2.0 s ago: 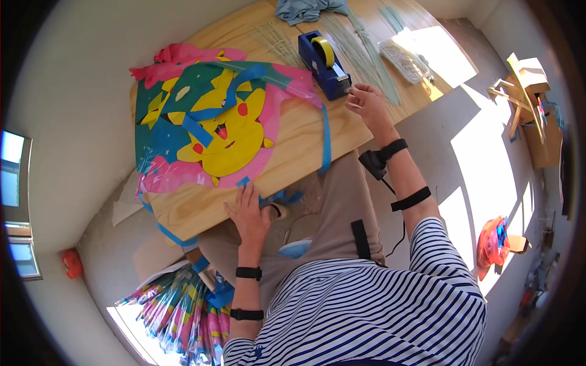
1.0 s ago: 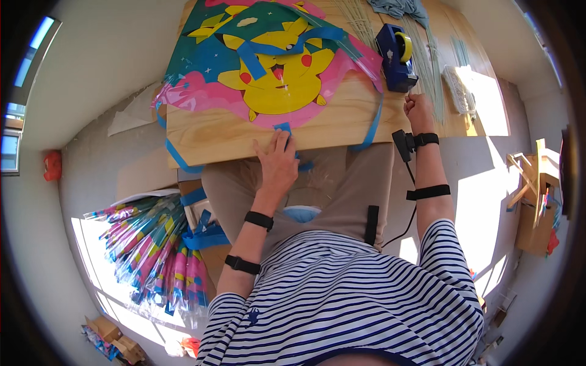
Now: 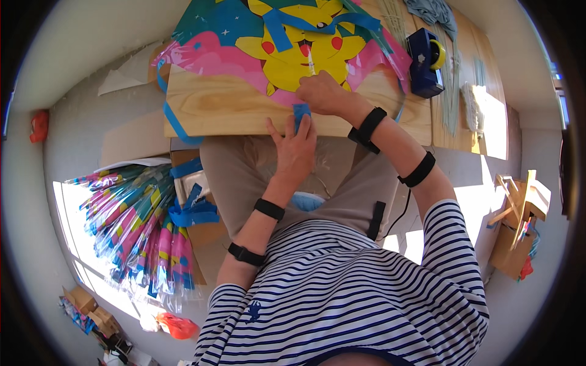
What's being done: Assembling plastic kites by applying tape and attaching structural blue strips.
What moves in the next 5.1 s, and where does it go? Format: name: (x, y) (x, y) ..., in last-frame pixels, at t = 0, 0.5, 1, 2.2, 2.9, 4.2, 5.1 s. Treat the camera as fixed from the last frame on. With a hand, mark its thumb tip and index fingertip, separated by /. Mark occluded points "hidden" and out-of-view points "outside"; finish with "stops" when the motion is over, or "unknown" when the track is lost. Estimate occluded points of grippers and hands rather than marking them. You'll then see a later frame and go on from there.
Pikachu plastic kite sheet: (304, 44) (304, 44) (304, 44) (304, 44) (303, 44) (292, 45) (292, 45)
left hand: (309, 145)/(310, 121) (308, 142)/(310, 122) (309, 146)/(310, 121) (309, 147)/(311, 122) (281, 97)/(264, 77) (322, 202)/(323, 195) (294, 224)/(296, 219)
right hand: (309, 98)/(308, 99) (310, 98)/(307, 99) (308, 99)/(306, 98) (304, 94)/(306, 91) (316, 113)/(326, 91) (301, 169)/(305, 176) (270, 197)/(279, 200)

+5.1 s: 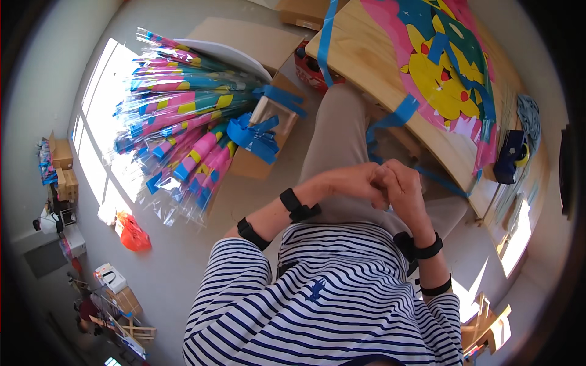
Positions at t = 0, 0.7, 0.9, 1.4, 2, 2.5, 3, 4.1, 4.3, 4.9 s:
long blue plastic strip: (460, 70) (460, 70) (460, 70) (460, 70) (460, 70) (460, 70) (460, 73) (450, 169) (456, 166) (450, 166)
left hand: (381, 207)/(384, 203) (343, 200)/(350, 195) (344, 201)/(351, 196) (339, 205)/(355, 193) (347, 206)/(362, 190) (356, 206)/(371, 193) (375, 185)/(387, 171) (437, 176)/(442, 165) (436, 175)/(439, 160) (441, 169)/(443, 152)
right hand: (383, 168)/(385, 177) (349, 159)/(355, 167) (349, 163)/(356, 169) (347, 173)/(355, 171) (358, 164)/(364, 171) (364, 166)/(366, 172) (457, 97)/(459, 92) (450, 171)/(444, 170) (450, 173)/(447, 173) (434, 182)/(437, 177)

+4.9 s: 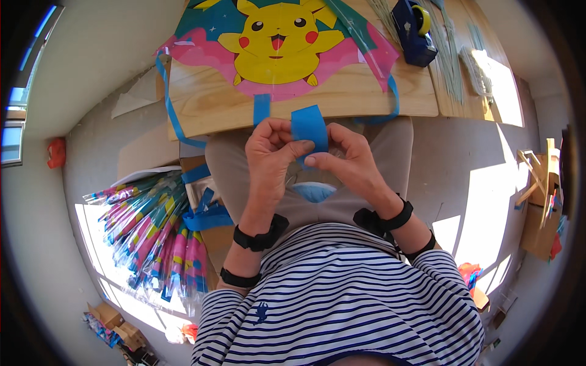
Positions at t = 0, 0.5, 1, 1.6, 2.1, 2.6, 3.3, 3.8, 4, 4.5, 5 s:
long blue plastic strip: (310, 133) (324, 142) (306, 144) (370, 125) (342, 127) (273, 140) (287, 117) (302, 110) (303, 113) (305, 103) (305, 102)
left hand: (309, 142)/(297, 126) (284, 135)/(275, 129) (305, 145)/(304, 147) (295, 175)/(292, 172) (297, 142)/(306, 134) (270, 134)/(272, 129) (280, 130)/(273, 126) (300, 129)/(294, 133) (297, 130)/(293, 129) (319, 127)/(311, 110) (312, 129)/(311, 111)
right hand: (312, 158)/(317, 148) (335, 149)/(336, 148) (317, 160)/(314, 162) (449, 57)/(412, 34) (334, 106)/(315, 121) (307, 118)/(316, 103) (347, 73)/(352, 53) (308, 124)/(303, 128) (308, 124)/(305, 130) (316, 130)/(310, 131) (314, 128)/(310, 133)

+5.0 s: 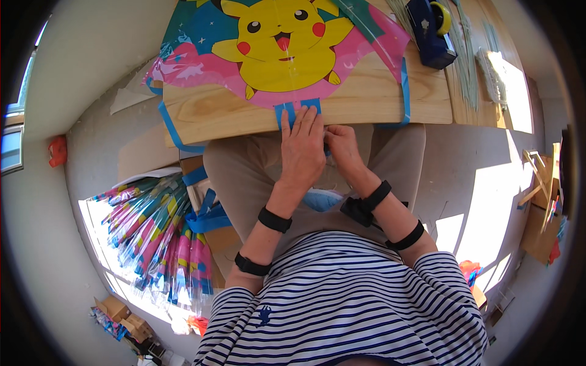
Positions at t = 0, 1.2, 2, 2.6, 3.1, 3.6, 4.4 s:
piece of clear tape: hidden hidden hidden (445, 54) (439, 58) (441, 64) (438, 64)
right hand: (321, 132)/(316, 136) (320, 131)/(316, 137) (454, 47)/(453, 50) (450, 49)/(448, 50) (447, 60)/(440, 62) (451, 63)/(440, 65) (441, 63)/(439, 63)

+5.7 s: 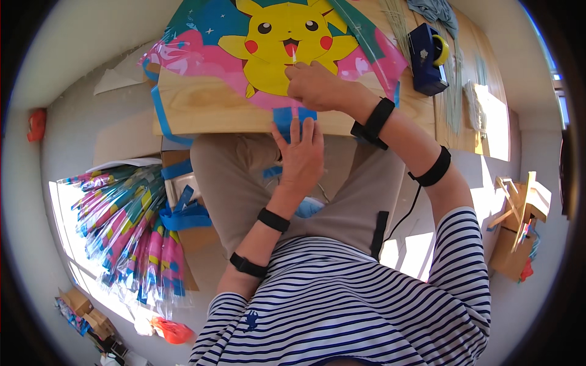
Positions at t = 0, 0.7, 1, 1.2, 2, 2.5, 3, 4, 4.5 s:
right hand: (305, 95)/(303, 98) (305, 96)/(302, 99) (302, 95)/(299, 96) (302, 93)/(301, 92) (303, 95)/(308, 92) (367, 76)/(373, 75) (438, 82)/(438, 82) (435, 85)/(432, 86) (438, 91)/(432, 93)

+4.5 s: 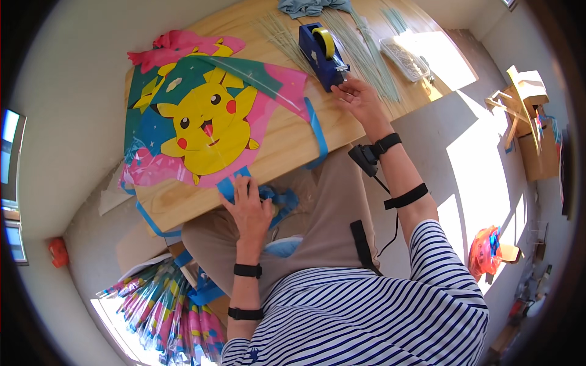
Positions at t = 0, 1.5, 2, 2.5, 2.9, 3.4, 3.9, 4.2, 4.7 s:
piece of clear tape: (343, 75) (355, 88) (238, 153) (238, 171) (238, 171) (239, 171) (242, 169) (244, 166) (249, 162)
right hand: (351, 76)/(348, 82) (349, 96)/(349, 98) (249, 150)/(249, 150) (244, 157)/(244, 158) (244, 158)/(244, 159) (244, 158)/(243, 159) (243, 150)/(241, 150) (241, 150)/(242, 146) (249, 149)/(251, 145)

